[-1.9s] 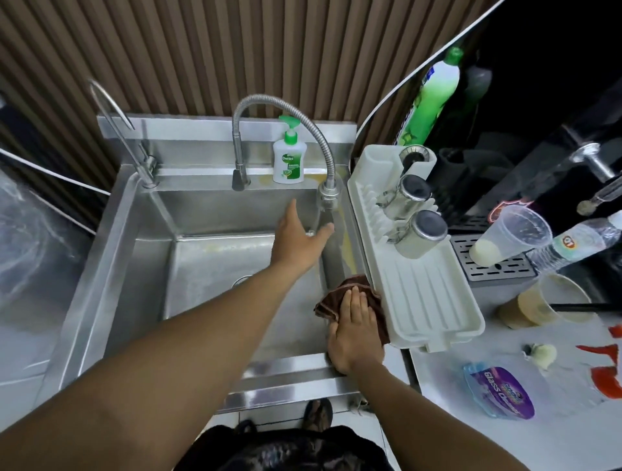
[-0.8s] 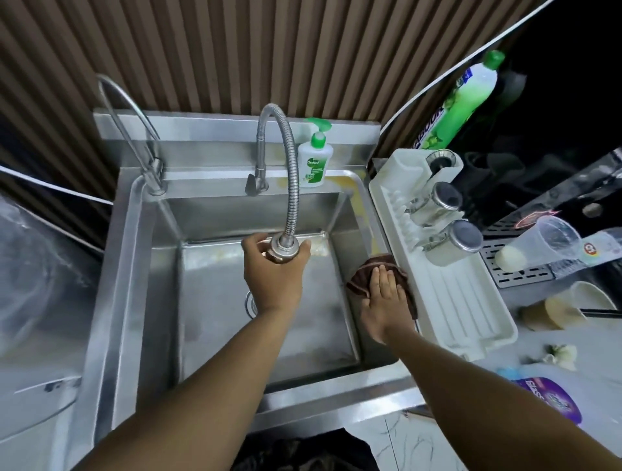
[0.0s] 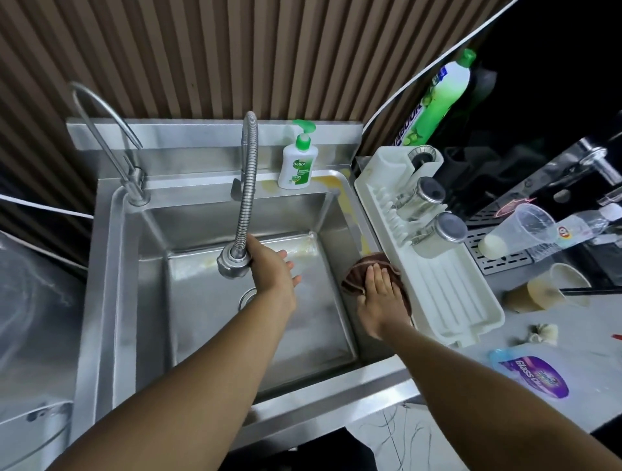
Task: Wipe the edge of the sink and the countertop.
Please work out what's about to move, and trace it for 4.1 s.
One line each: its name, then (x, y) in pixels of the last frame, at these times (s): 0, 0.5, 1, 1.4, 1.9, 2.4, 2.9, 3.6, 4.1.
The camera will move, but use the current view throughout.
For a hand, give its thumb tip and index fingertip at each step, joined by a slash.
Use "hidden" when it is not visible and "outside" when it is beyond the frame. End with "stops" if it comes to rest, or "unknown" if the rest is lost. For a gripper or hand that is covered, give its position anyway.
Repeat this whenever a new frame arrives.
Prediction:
brown cleaning cloth: (375, 278) (380, 288) (364, 243) (363, 241) (365, 253) (359, 236) (361, 238) (355, 225) (346, 205)
flexible metal faucet hose: (250, 170) (252, 172) (243, 162) (199, 147) (203, 144) stops
left hand: (245, 236)/(263, 243) (290, 205)/(265, 201) (273, 187)/(263, 186) (246, 176)/(232, 175) (253, 165)/(241, 168) stops
right hand: (365, 294)/(375, 267) (367, 309)/(378, 278) (352, 261)/(360, 234) (353, 258)/(359, 232) (351, 277)/(361, 252) (347, 254)/(356, 230) (347, 261)/(356, 238) (331, 237)/(352, 216) (341, 227)/(345, 197)

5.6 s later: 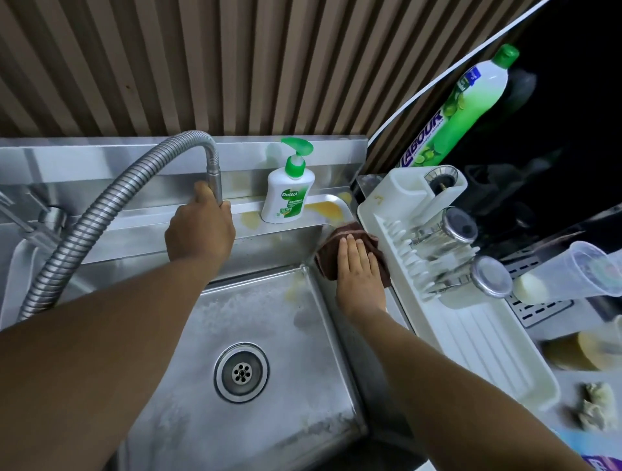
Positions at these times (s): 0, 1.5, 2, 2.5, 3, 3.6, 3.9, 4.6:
brown cleaning cloth: (351, 251) (341, 225) (334, 206) (333, 201) (330, 203) (331, 201) (331, 202) (315, 205)
white hand soap bottle with green pump: (289, 191) (289, 191) (289, 191) (289, 191) (289, 191) (289, 191) (286, 185) (230, 219)
left hand: (225, 200)/(209, 201) (225, 200)/(209, 205) (225, 198)/(209, 203) (225, 199)/(209, 205) (224, 198)/(209, 203) (321, 185)/(276, 158) (305, 171)/(285, 171) (244, 191)/(228, 195)
right hand: (347, 274)/(350, 247) (325, 245)/(346, 205) (318, 226)/(343, 185) (317, 222)/(342, 188) (322, 222)/(337, 187) (315, 233)/(338, 188) (315, 227)/(337, 188) (295, 229)/(317, 190)

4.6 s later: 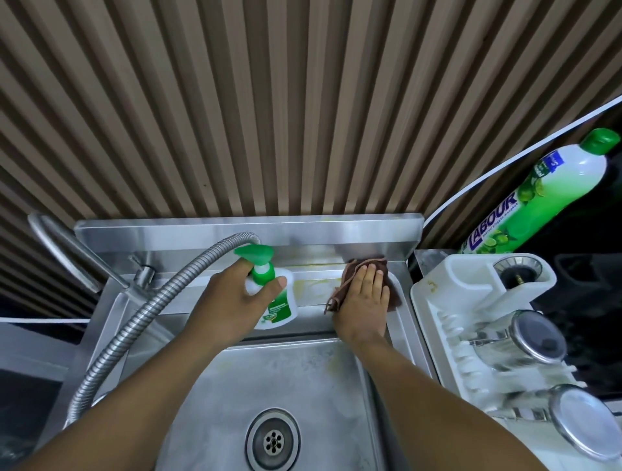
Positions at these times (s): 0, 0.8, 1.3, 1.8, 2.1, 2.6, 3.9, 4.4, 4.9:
brown cleaning cloth: (363, 281) (334, 284) (307, 283) (315, 283) (348, 284) (334, 291) (287, 284) (295, 282) (375, 274)
white hand soap bottle with green pump: (269, 296) (242, 308) (246, 314) (251, 317) (258, 311) (242, 316) (244, 320) (249, 320) (253, 318)
left hand: (280, 276)/(268, 276) (245, 288)/(237, 283) (248, 298)/(241, 291) (255, 298)/(248, 293) (262, 294)/(255, 289) (248, 297)/(241, 293) (251, 302)/(246, 300) (257, 302)/(254, 296) (258, 301)/(257, 292)
right hand: (340, 302)/(367, 265) (312, 318)/(326, 272) (270, 319)/(280, 275) (296, 302)/(301, 262) (330, 304)/(339, 261) (307, 312)/(331, 274) (285, 303)/(286, 270) (282, 302)/(286, 265) (359, 283)/(385, 261)

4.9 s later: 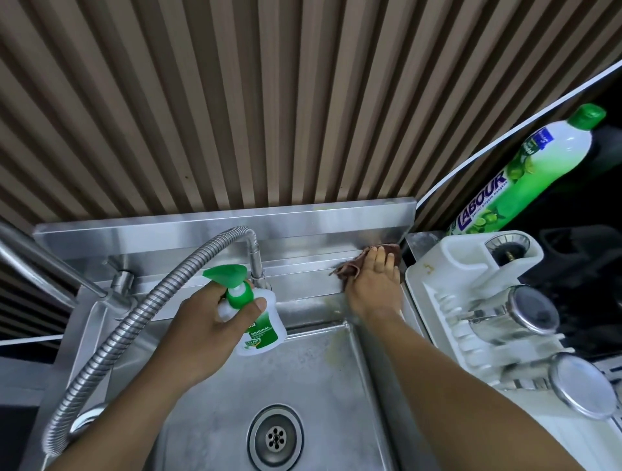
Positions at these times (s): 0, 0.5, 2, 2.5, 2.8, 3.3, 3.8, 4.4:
brown cleaning cloth: (369, 261) (372, 265) (375, 253) (394, 246) (302, 232) (307, 228) (338, 226) (388, 236)
right hand: (354, 272)/(378, 247) (349, 275)/(385, 257) (363, 253)/(396, 247) (398, 238)/(392, 224) (290, 262)/(285, 213) (291, 254)/(300, 206) (319, 253)/(338, 210) (384, 215)/(386, 225)

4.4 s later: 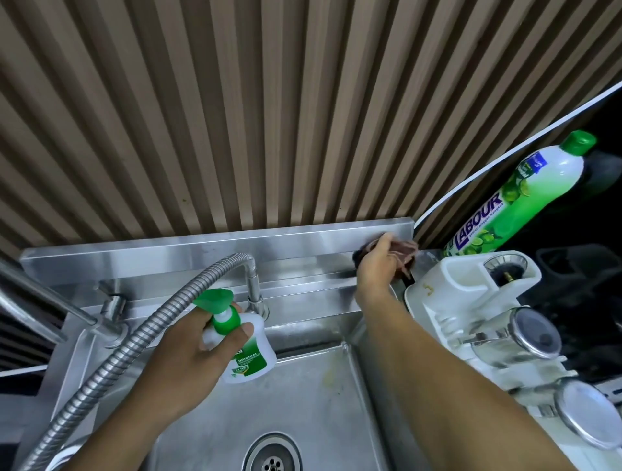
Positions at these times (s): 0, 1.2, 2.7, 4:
brown cleaning cloth: (387, 256) (380, 258) (302, 296) (344, 291)
right hand: (383, 235)/(384, 244) (370, 240)/(381, 246) (285, 323)/(296, 287) (316, 301)/(348, 272)

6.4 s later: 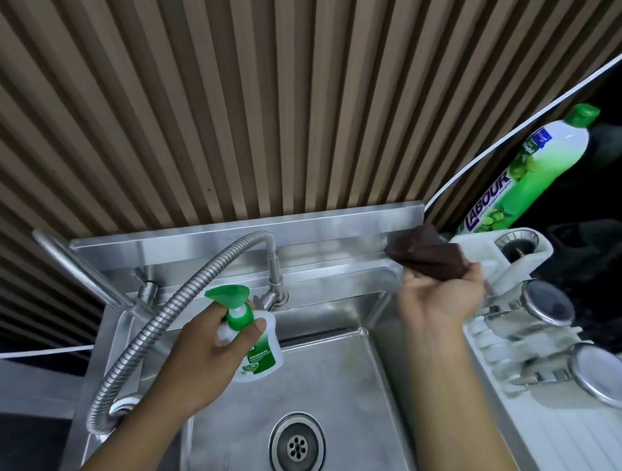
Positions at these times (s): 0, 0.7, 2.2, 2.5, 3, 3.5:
brown cleaning cloth: (428, 253) (451, 324) (437, 325) (390, 291) (392, 302) (397, 297)
white hand soap bottle with green pump: (250, 341) (335, 263) (341, 262) stops
left hand: (261, 322)/(257, 317) (352, 251)/(342, 248) (342, 272)/(315, 249) (339, 275)/(313, 254) (368, 327)/(378, 326) (401, 316)/(407, 305)
right hand: (463, 259)/(447, 249) (445, 335)/(456, 318) (429, 339)/(422, 314) (388, 317)/(389, 275) (412, 308)/(400, 294) (416, 307)/(401, 284)

